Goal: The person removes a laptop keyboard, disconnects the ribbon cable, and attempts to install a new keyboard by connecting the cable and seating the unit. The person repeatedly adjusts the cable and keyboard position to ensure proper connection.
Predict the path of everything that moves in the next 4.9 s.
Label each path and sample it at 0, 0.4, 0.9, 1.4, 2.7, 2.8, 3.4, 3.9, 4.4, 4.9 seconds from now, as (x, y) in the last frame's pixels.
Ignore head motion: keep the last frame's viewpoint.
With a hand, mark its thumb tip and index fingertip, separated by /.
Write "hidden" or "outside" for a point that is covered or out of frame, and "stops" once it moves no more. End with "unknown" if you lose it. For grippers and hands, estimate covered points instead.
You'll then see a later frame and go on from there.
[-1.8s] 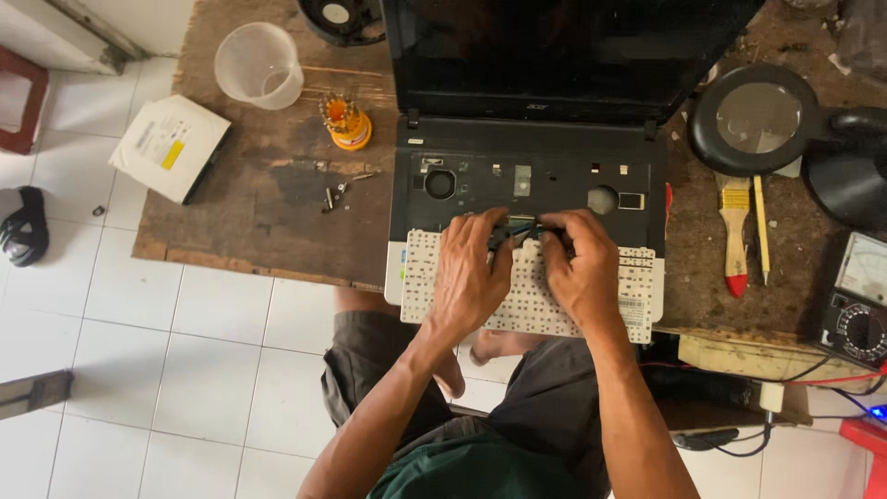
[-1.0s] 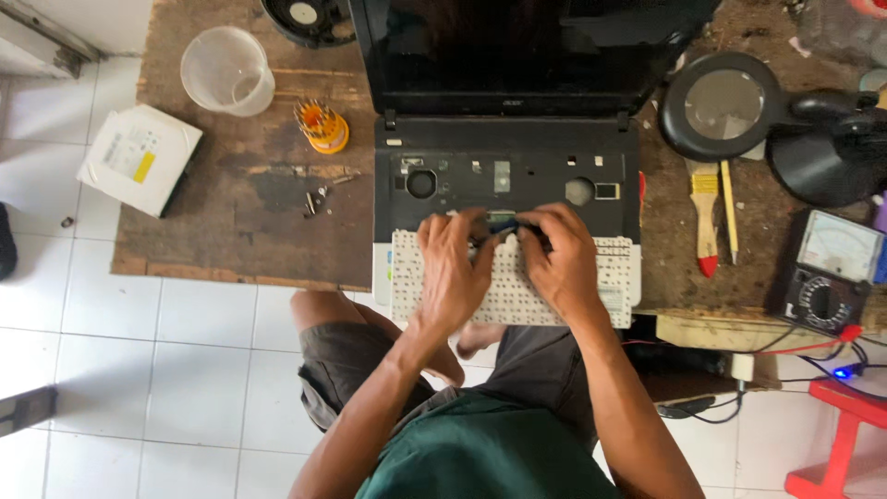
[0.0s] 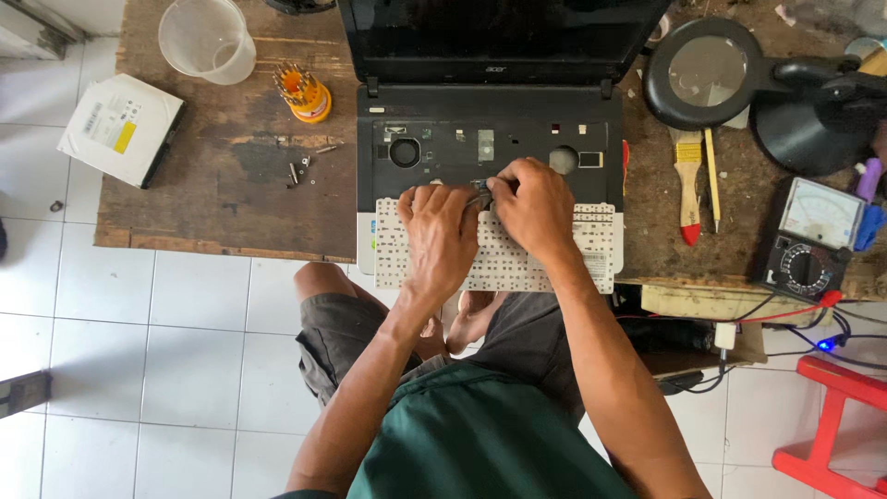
left hand: (475, 205)/(475, 197) (468, 197)/(470, 193) (478, 189)/(467, 166) (476, 182)/(467, 160) (475, 197)/(471, 181) (476, 198)/(472, 180) (465, 196)/(464, 174) (478, 201)/(478, 174) stops
right hand: (493, 180)/(498, 186) (491, 183)/(501, 183) (500, 184)/(505, 181) (500, 197)/(496, 193) (505, 193)/(497, 185) (500, 194)/(496, 186) stops

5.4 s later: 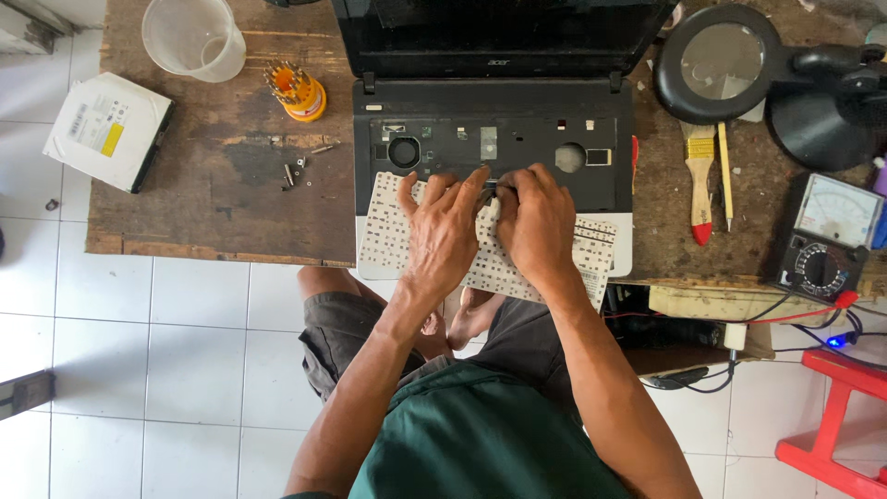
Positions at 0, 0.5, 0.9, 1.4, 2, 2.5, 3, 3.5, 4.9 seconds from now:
left hand: (474, 199)/(486, 171) (473, 200)/(483, 172) (473, 202)/(483, 171) (474, 199)/(478, 182) (484, 198)/(479, 198) (482, 199)/(481, 194) (481, 196)/(481, 196) (479, 198)/(482, 196) (478, 198)/(473, 203)

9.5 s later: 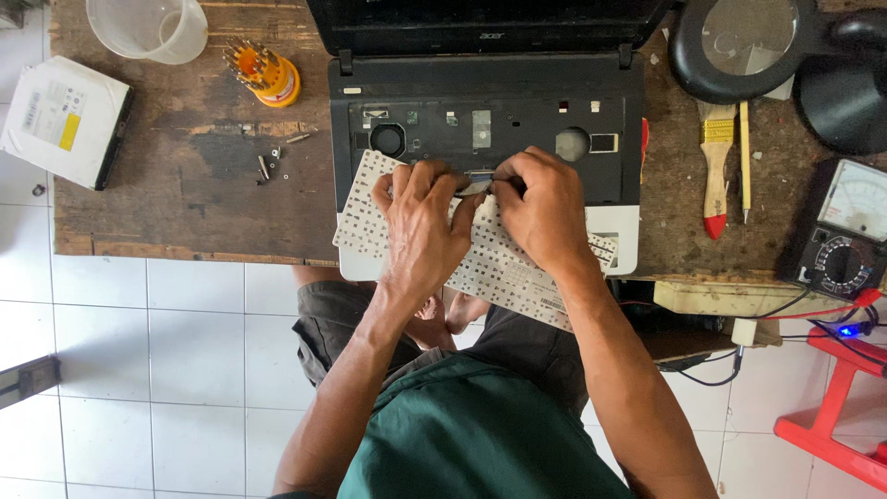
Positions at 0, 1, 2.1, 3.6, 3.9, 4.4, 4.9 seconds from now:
laptop keyboard with ribbon cable: (475, 243) (471, 242) (469, 240) (471, 250) (476, 256) (521, 171) (518, 172)
left hand: (484, 198)/(465, 189) (473, 173)/(464, 173) (460, 188)/(466, 186) (480, 212)/(469, 173) (436, 242)/(424, 205) (461, 277)/(416, 190) (481, 250)/(417, 251)
right hand: (497, 179)/(497, 179) (498, 189)/(501, 185) (500, 185)/(493, 180) (510, 315)/(521, 246) (545, 297)/(528, 271) (639, 268)/(632, 249) (626, 210)/(613, 180)

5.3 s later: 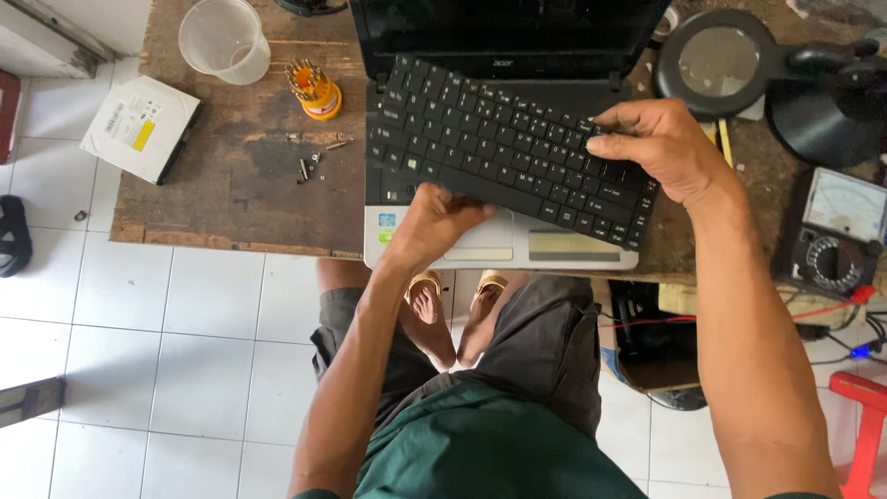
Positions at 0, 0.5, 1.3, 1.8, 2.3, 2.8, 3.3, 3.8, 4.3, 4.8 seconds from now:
laptop keyboard with ribbon cable: (513, 152) (497, 136) (500, 128) (495, 135) (510, 132) (506, 128) (506, 121) (515, 125) (511, 259) (539, 395)
left hand: (495, 211)/(494, 223) (474, 193)/(480, 179) (476, 176)/(472, 184) (480, 174)/(481, 183) (497, 169)/(503, 170) (481, 176)/(481, 171) (454, 150)/(452, 153) (420, 197)/(430, 184) (398, 204)/(416, 194) (424, 344)/(431, 333)
right hand: (590, 148)/(583, 131) (574, 108)/(570, 99) (558, 86)/(552, 86) (611, 77)/(611, 73) (508, 168)/(500, 173) (503, 172)/(504, 176) (504, 157)/(503, 157) (515, 191)/(509, 194) (540, 204)/(521, 189) (508, 275)/(504, 268)

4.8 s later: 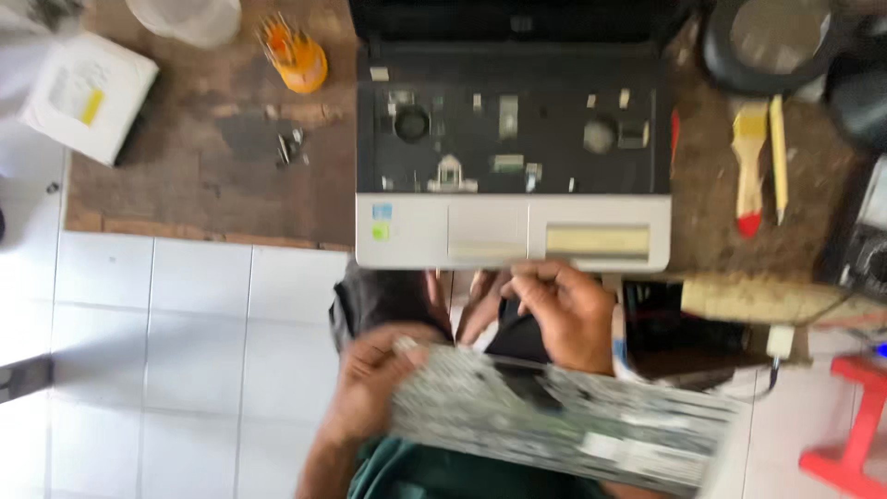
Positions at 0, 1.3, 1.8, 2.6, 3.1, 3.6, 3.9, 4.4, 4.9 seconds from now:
laptop keyboard with ribbon cable: (554, 416) (522, 238) (522, 239) (520, 238) (519, 241) (515, 238) (514, 234) (510, 233) (501, 231)
left hand: (425, 354)/(432, 341) (494, 210)/(495, 194) (504, 186)/(505, 175) (501, 182)/(495, 174) (498, 180)/(491, 144) (480, 165)/(484, 129) (489, 164)/(489, 123) (489, 169)/(487, 135) (490, 192)/(483, 153)
right hand: (521, 279)/(515, 270) (519, 219)/(529, 207) (516, 159)/(523, 160) (517, 183)/(512, 172) (523, 178)/(517, 175) (522, 179)/(520, 177) (527, 169)/(518, 173) (521, 177)/(523, 171) (521, 177)/(521, 175)

